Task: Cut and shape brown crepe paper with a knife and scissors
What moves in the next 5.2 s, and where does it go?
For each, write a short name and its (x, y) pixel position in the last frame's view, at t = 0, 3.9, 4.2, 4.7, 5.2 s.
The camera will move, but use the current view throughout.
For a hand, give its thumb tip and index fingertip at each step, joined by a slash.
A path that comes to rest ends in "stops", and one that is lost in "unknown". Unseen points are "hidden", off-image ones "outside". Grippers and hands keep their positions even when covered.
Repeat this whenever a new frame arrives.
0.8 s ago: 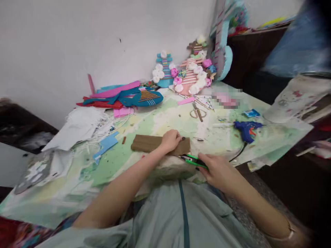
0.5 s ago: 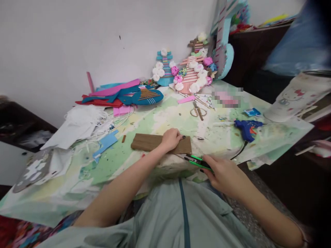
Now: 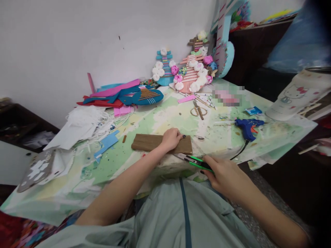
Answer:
folded brown crepe paper: (158, 143) (158, 142) (167, 142) (167, 138) (165, 129)
green utility knife: (199, 163) (199, 176) (225, 156) (212, 137) (214, 135)
left hand: (183, 136)/(180, 132) (183, 132)/(181, 129) (179, 126)/(179, 127) (175, 124)/(174, 127) (164, 99)/(168, 101)
right hand: (206, 170)/(205, 168) (206, 185)/(206, 184) (230, 166)/(232, 153) (216, 147)/(215, 135) (199, 135)/(195, 131)

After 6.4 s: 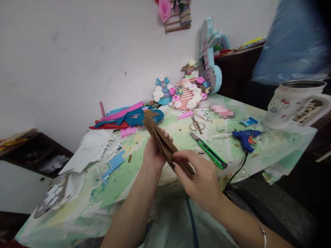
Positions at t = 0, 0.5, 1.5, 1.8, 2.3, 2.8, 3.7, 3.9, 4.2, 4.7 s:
folded brown crepe paper: (167, 148) (169, 143) (168, 167) (169, 167) (171, 166) (170, 168) (167, 169) stops
green utility knife: (208, 151) (208, 151) (208, 151) (208, 151) (205, 147) (221, 169) (190, 168) (187, 168) stops
left hand: (161, 126)/(161, 131) (160, 123)/(163, 129) (182, 146)/(179, 151) (181, 151)/(178, 153) (181, 151)/(184, 151) (180, 151)/(184, 152) (183, 156)/(184, 151) stops
right hand: (179, 163)/(173, 159) (175, 163)/(180, 144) (173, 160)/(172, 166) (186, 166)/(183, 166) (212, 154)/(212, 153) (233, 176)/(228, 172) (199, 172)/(197, 167) (196, 172)/(193, 168) (195, 174)/(195, 171) (194, 173)/(194, 170)

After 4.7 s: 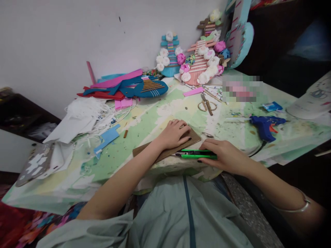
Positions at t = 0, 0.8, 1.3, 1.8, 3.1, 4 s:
folded brown crepe paper: (169, 151) (168, 152) (168, 152) (168, 152) (175, 143) (175, 142)
green utility knife: (197, 154) (199, 157) (201, 161) (206, 165) (226, 132) (225, 130)
left hand: (190, 138)/(190, 133) (190, 138)/(190, 132) (190, 138)/(189, 133) (190, 138)/(190, 133) (175, 145)/(176, 147) (174, 147)/(175, 146)
right hand: (201, 158)/(201, 155) (204, 160)/(205, 157) (207, 165)/(207, 162) (214, 171)/(212, 166) (232, 138)/(234, 136) (198, 130)/(198, 125)

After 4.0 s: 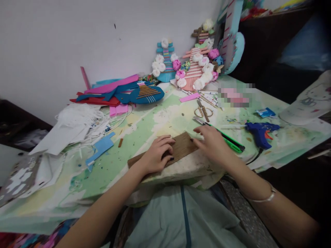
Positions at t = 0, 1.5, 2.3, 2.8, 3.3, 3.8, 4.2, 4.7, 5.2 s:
folded brown crepe paper: (172, 151) (156, 120) (152, 124) (157, 126) (153, 122) (157, 128) (159, 124) (160, 128) (158, 124)
left hand: (171, 156)/(172, 156) (147, 126)/(151, 129) (151, 119)/(151, 120) (156, 124)/(155, 122) unknown
right hand: (195, 138)/(195, 133) (174, 106)/(176, 99) (156, 121)/(156, 125) (162, 122)/(158, 120) (167, 123)/(157, 116) (166, 123)/(161, 121) (165, 120)/(167, 124) (164, 118)/(167, 122) (164, 120)/(163, 121)

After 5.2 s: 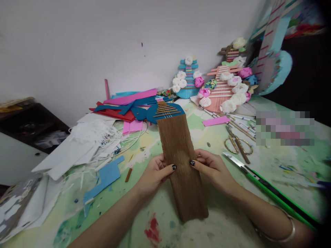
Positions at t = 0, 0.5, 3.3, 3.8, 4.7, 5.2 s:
folded brown crepe paper: (182, 167) (187, 163) (183, 178) (185, 174) (185, 178) (193, 200)
left hand: (180, 166)/(181, 156) (177, 167)/(175, 152) (180, 182)/(177, 185) (177, 171)/(179, 173) (177, 171)/(178, 169) (175, 172)/(178, 167)
right hand: (191, 162)/(188, 162) (194, 157)/(192, 157) unknown

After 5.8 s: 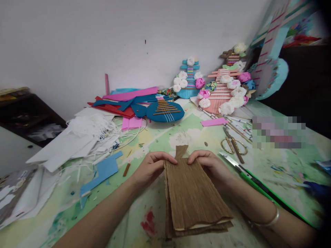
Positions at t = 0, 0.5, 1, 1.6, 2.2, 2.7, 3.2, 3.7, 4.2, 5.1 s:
folded brown crepe paper: (192, 193) (174, 190) (174, 192) (174, 203) (168, 196) (185, 187) (191, 191) (193, 188) stops
green utility knife: (261, 186) (261, 186) (261, 186) (261, 186) (261, 186) (261, 186) (255, 181) outside outside outside
left hand: (171, 166)/(176, 163) (177, 167)/(172, 149) (176, 161)/(173, 165) (180, 167)/(176, 171) (170, 170)/(175, 164) (209, 244)/(201, 188) (196, 216)/(200, 187) (197, 207)/(204, 190) (198, 213)/(202, 187) (197, 212)/(202, 191)
right hand: (194, 165)/(192, 163) (192, 163)/(189, 169) (185, 167)/(185, 160) (182, 169)/(185, 172) (184, 182)/(187, 182) (202, 197)/(203, 196) (266, 195)/(263, 191) outside outside outside

